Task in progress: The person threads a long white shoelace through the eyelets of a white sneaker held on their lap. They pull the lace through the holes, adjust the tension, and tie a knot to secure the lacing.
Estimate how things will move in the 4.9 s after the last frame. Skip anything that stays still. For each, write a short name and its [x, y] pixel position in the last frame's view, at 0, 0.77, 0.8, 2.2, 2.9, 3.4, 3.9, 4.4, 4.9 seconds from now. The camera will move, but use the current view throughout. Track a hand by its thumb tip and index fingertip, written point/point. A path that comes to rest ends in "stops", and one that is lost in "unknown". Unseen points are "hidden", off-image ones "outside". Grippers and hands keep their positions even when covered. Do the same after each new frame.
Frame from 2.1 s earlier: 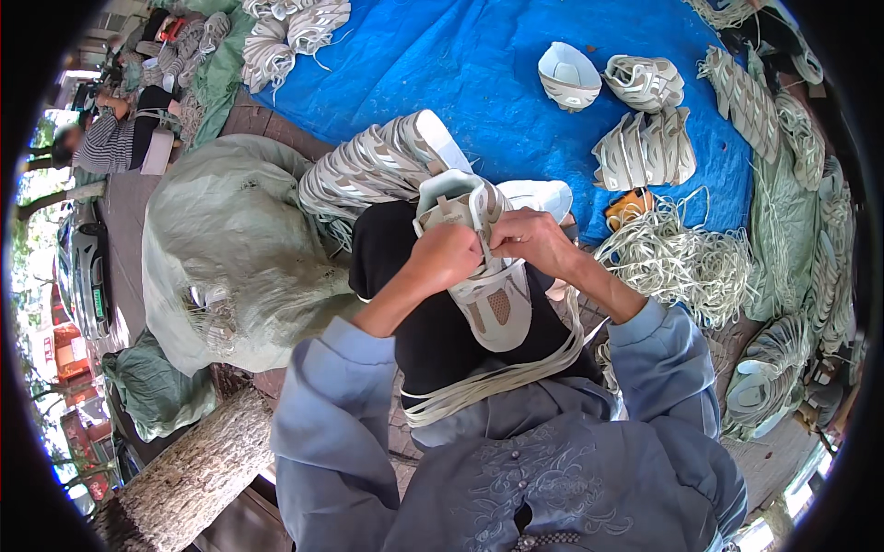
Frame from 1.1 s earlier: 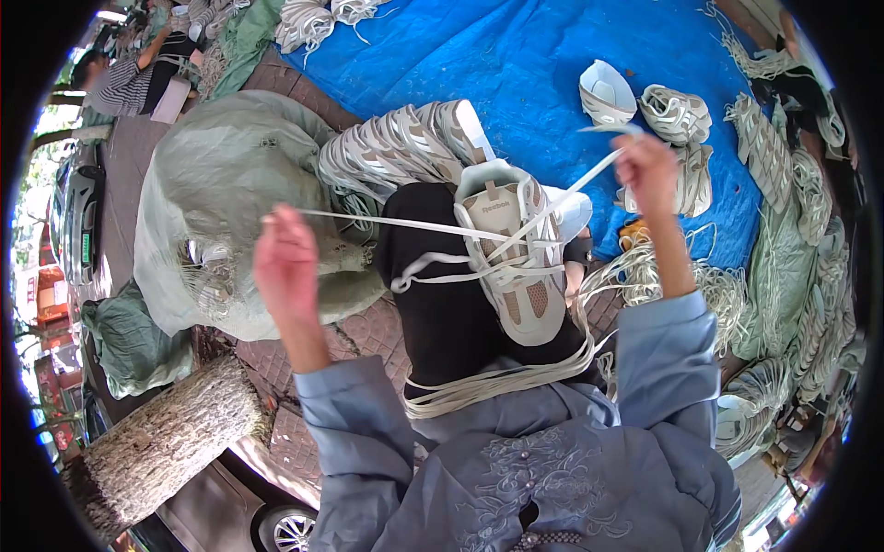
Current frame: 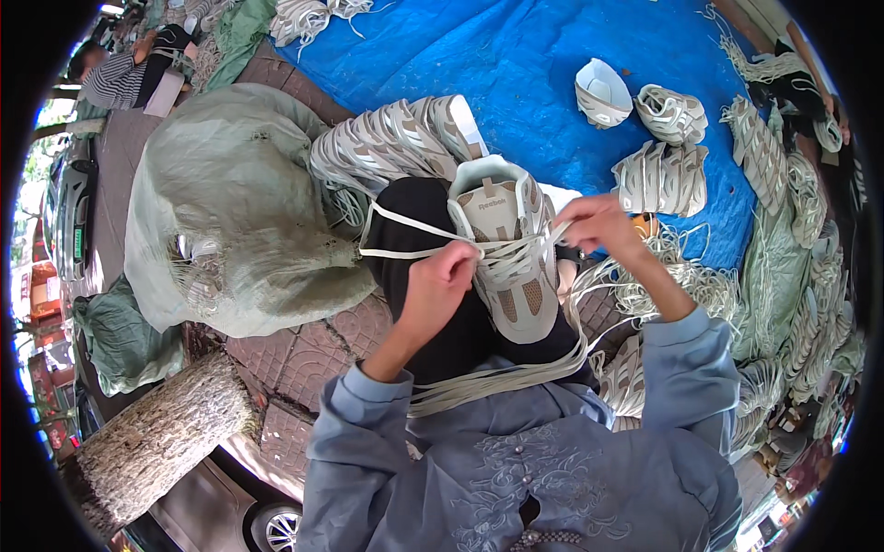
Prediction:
long white shoelace: [503, 254] [495, 252] [495, 251] [501, 253] [499, 252] [502, 252] [478, 247] [473, 268] [475, 269]
left hand: [469, 261]/[472, 257] [473, 265]/[473, 257] [475, 266]/[475, 260] [455, 249]/[459, 239] [427, 257]/[425, 238] [465, 256]/[468, 247] [218, 252]/[216, 244] [274, 250]/[275, 241] [459, 258]/[456, 258]
right hand: [573, 232]/[562, 224] [527, 247]/[521, 239] [530, 246]/[522, 240] [549, 227]/[550, 225] [575, 213]/[561, 195] [564, 208]/[554, 205] [494, 248]/[492, 244] [491, 268]/[486, 265] [492, 275]/[491, 266]

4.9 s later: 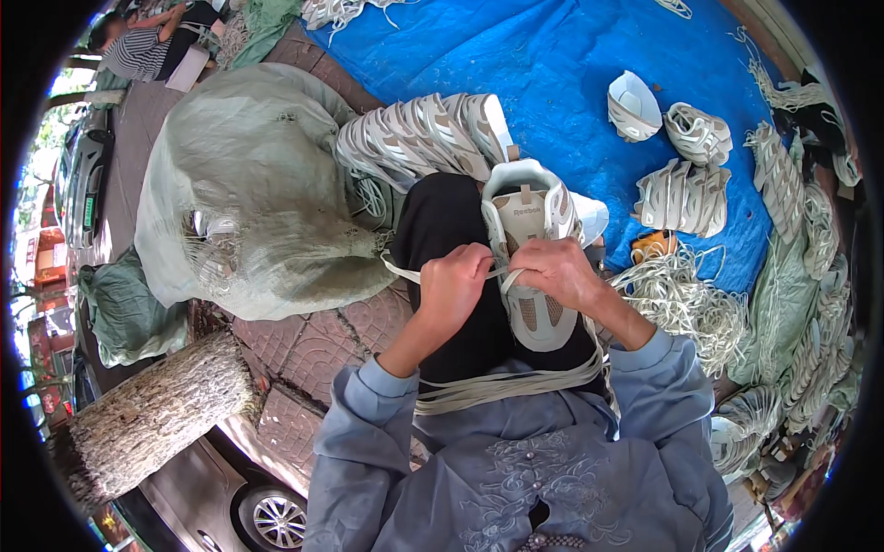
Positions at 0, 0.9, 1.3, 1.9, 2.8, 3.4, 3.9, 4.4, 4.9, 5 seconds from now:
long white shoelace: [503, 272] [510, 278] [505, 279] [527, 270] [529, 264] [524, 270] [534, 267] [537, 267] [542, 265] [544, 265]
left hand: [487, 258]/[485, 258] [497, 266]/[494, 265] [494, 267]/[490, 264] [502, 265]/[499, 259] [513, 247]/[517, 232] [513, 240]/[518, 242] [526, 236]/[530, 231] [541, 239]/[543, 248] stops
right hand: [520, 279]/[519, 270] [520, 291]/[517, 285] [517, 289]/[512, 285] [539, 269]/[532, 259] [544, 249]/[552, 249] [524, 260]/[525, 255] [563, 250]/[565, 247] stops

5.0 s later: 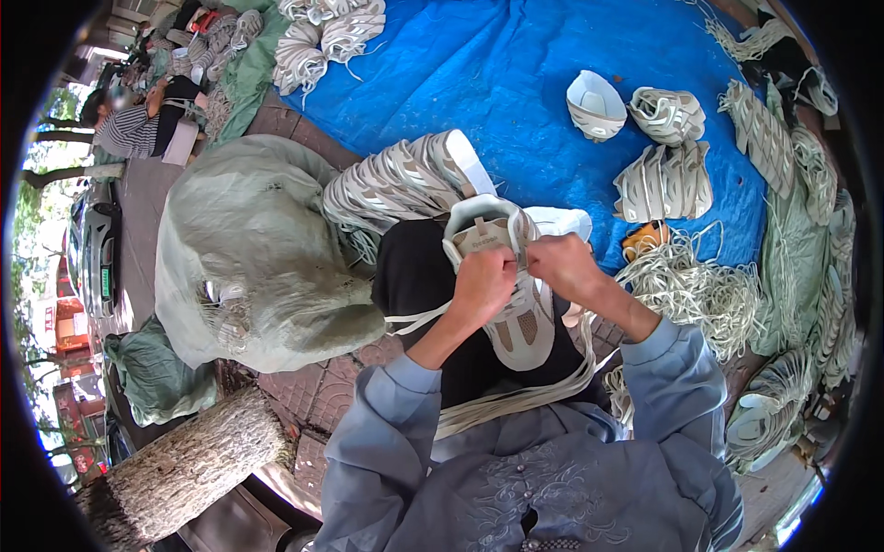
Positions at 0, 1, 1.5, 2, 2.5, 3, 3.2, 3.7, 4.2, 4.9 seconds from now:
long white shoelace: [517, 287] [480, 293] [479, 280] [495, 278] [497, 278] [489, 283] [497, 280] [500, 281] [497, 278] [491, 279]
left hand: [510, 263]/[512, 266] [438, 313]/[445, 319] [260, 301]/[263, 288] [297, 282]/[290, 276] [453, 291]/[453, 285] [451, 288]/[450, 286] [459, 289]/[458, 289] [468, 274]/[470, 257] [449, 256]/[448, 255] [407, 266]/[406, 264]
right hand: [533, 272]/[538, 272] [512, 290]/[509, 275] [646, 125]/[631, 127] [719, 106]/[709, 107] [600, 174]/[602, 171] [515, 263]/[509, 262] [538, 246]/[535, 247] [546, 247]/[534, 247] [528, 266]/[528, 265] [520, 257]/[507, 246]

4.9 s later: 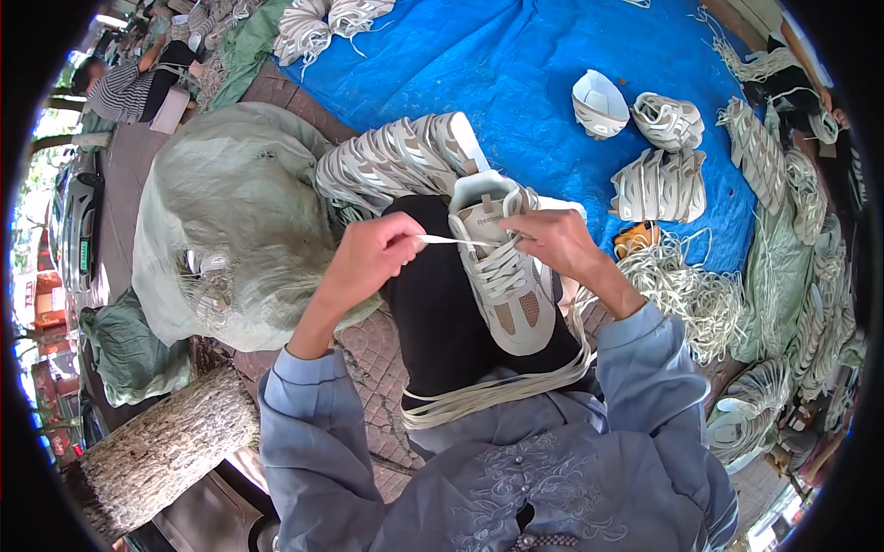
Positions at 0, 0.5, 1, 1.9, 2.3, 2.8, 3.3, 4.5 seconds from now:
long white shoelace: [497, 259] [500, 262] [485, 259] [492, 266] [500, 263] [495, 259] [495, 272] [480, 273]
left hand: [413, 240]/[411, 238] [484, 236]/[483, 235] [245, 178]/[262, 174] [167, 264]/[172, 259] [189, 246]/[195, 239] [455, 230]/[470, 220] [487, 255]/[492, 255] [480, 245]/[489, 245]
right hand: [524, 241]/[513, 228] [528, 184]/[527, 181] [489, 211]/[492, 205] [749, 89]/[745, 88] [791, 122]/[789, 120] [488, 223]/[474, 184] [485, 274]/[456, 205] [485, 286]/[444, 219]

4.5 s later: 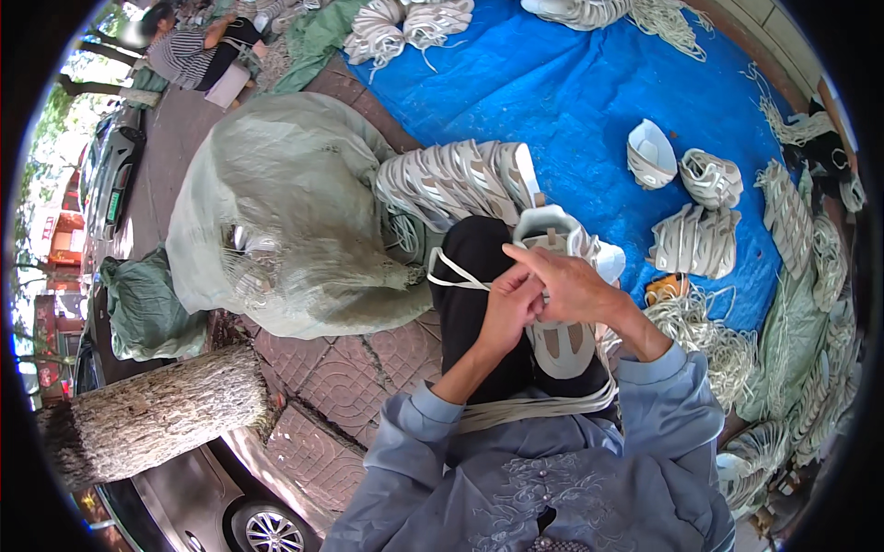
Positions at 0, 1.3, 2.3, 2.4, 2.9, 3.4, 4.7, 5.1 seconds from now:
long white shoelace: [536, 299] [555, 302] [553, 310] [552, 307] [548, 306] [544, 310] stops
left hand: [539, 275]/[547, 275] [540, 281]/[543, 275] [536, 285]/[539, 281] [535, 284]/[539, 280] [523, 290]/[529, 283] [529, 286]/[529, 285] [523, 286]/[534, 279] [523, 295]/[533, 290]
right hand: [536, 312]/[512, 245] [574, 283]/[580, 284] [565, 288]/[568, 289] [568, 285]/[569, 285] [561, 283]/[561, 282] [557, 284]/[552, 283] [564, 284]/[565, 276] [554, 288]/[555, 284]

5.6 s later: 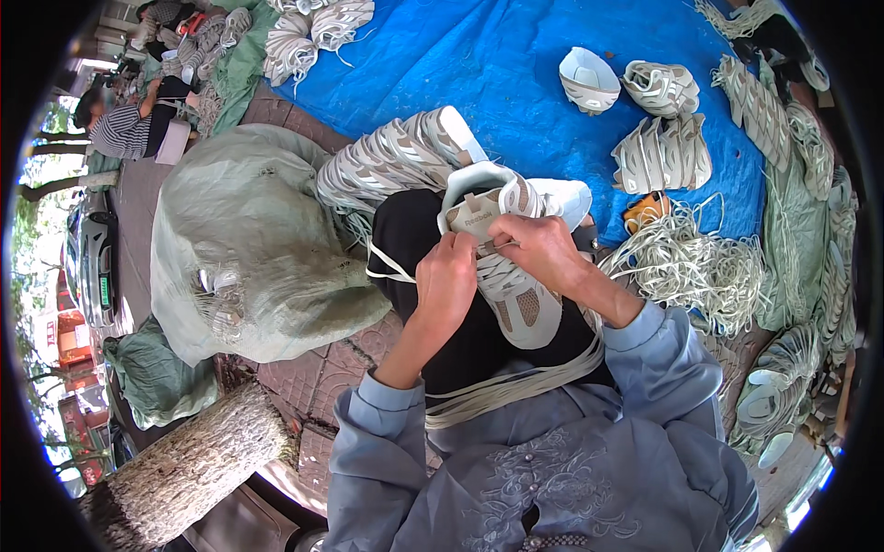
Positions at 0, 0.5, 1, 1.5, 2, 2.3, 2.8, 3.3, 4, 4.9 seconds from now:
long white shoelace: [497, 269] [502, 269] [509, 268] [513, 266] [508, 260] [506, 265] [500, 260] [513, 257] [497, 253] [490, 267]
left hand: [470, 247]/[472, 247] [480, 252]/[485, 242] [494, 256]/[502, 239] [497, 274]/[499, 249] [503, 281]/[502, 256] [505, 279]/[506, 259] [515, 290]/[519, 270] [490, 249]/[488, 242] [346, 261]/[347, 255] [407, 268]/[409, 247]
right hand: [504, 245]/[501, 234] [506, 240]/[505, 234] [507, 245]/[506, 227] [511, 235]/[499, 213] [511, 236]/[493, 223] [504, 246]/[481, 228] [524, 225]/[502, 209] [538, 220]/[521, 207] [564, 179]/[571, 173] [512, 248]/[501, 240]

